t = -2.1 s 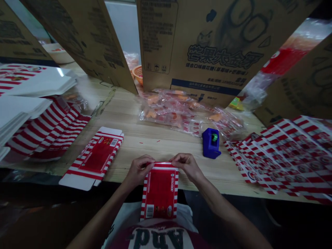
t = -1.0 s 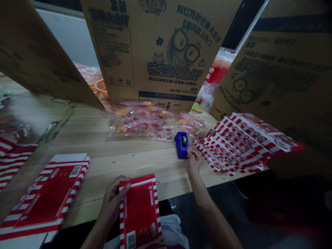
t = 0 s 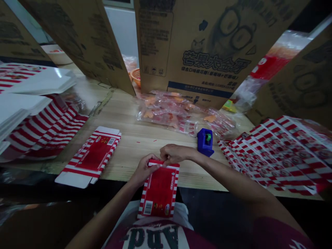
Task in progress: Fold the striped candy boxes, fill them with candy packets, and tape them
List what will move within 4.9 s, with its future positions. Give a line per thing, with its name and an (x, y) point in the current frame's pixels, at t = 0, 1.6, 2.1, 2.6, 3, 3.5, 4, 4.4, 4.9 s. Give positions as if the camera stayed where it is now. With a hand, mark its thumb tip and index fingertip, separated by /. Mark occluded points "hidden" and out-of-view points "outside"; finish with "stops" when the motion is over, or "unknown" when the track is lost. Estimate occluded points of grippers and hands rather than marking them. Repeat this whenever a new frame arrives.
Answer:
small red striped candy box: (160, 190) (241, 131) hidden hidden hidden hidden hidden hidden hidden
small red striped candy box: (93, 155) hidden hidden (101, 144) (146, 151) (149, 154) (154, 153) (150, 172) (149, 175)
right hand: (162, 168)/(167, 164) (292, 129)/(289, 125) unknown

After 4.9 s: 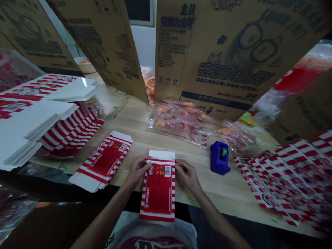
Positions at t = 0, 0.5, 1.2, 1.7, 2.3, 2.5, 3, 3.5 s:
small red striped candy box: (159, 187) (160, 187) (161, 191) (163, 190) (162, 197) stops
left hand: (152, 163)/(152, 157) (154, 156)/(153, 160) (155, 161)/(155, 162) (158, 160)/(159, 158) (157, 164)/(156, 167) (156, 165)/(158, 164) (157, 163)/(156, 166) (156, 166)/(156, 171)
right hand: (175, 166)/(174, 160) (176, 160)/(174, 161) (175, 163)/(177, 166) (170, 159)/(171, 160) (172, 166)/(170, 171) (171, 170)/(172, 167) (173, 165)/(178, 170) (177, 170)/(175, 170)

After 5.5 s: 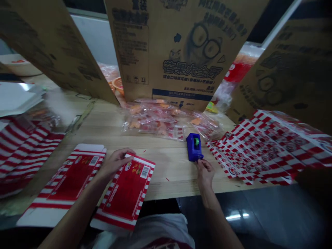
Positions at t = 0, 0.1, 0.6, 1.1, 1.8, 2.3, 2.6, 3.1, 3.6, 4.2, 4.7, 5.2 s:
small red striped candy box: (126, 192) (125, 196) (125, 212) (128, 203) (141, 183) (133, 186) (131, 194) (133, 186) (133, 184) (136, 183) (136, 184) (138, 184)
clear candy packet: hidden hidden hidden hidden hidden (168, 151) (171, 160) (189, 170) (188, 168) (173, 176) (174, 173) (163, 176)
clear candy packet: hidden hidden hidden hidden hidden (167, 148) (169, 155) (130, 147) stops
left hand: (134, 158)/(134, 155) (137, 161)/(137, 159) (144, 174)/(145, 171) (141, 170)/(143, 166) (132, 199)/(138, 168) (134, 209)/(142, 171) (136, 212)/(139, 176) (139, 202)/(138, 170) (140, 198)/(139, 169) (144, 198)/(145, 167) (144, 202)/(145, 169) (142, 203)/(144, 170)

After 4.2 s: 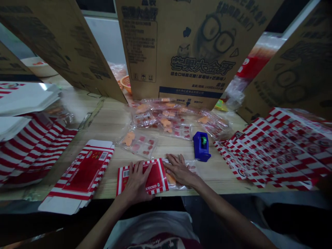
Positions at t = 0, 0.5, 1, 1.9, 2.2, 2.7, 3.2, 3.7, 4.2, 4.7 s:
small red striped candy box: (143, 178) (143, 179) (145, 180) (153, 193) (151, 197) (148, 199) (147, 204) stops
clear candy packet: (179, 174) (181, 171) (170, 174) hidden hidden hidden hidden hidden hidden hidden
left hand: (150, 193)/(151, 164) (151, 197)/(152, 165) (148, 199)/(151, 167) (146, 179)/(144, 163) (144, 177)/(142, 175) (138, 173)/(133, 171) (136, 176)/(139, 180) (138, 174)/(137, 177) (140, 172)/(138, 177) (141, 178)/(142, 179)
right hand: (168, 170)/(162, 165) (167, 171)/(162, 169) (178, 175)/(177, 165) (164, 169)/(164, 163) (163, 170)/(159, 171) (160, 168)/(157, 170) (156, 171)/(156, 176) (155, 171)/(157, 174) (158, 170)/(159, 174) (157, 178)/(157, 176)

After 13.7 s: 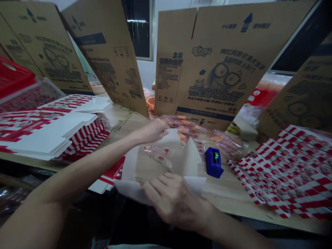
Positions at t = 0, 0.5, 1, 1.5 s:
large white and red striped carton: (162, 169) (174, 182) (170, 180) (171, 178)
right hand: (152, 194)/(149, 196) (169, 180)/(163, 182) (166, 177)/(164, 173) (164, 178)/(163, 173)

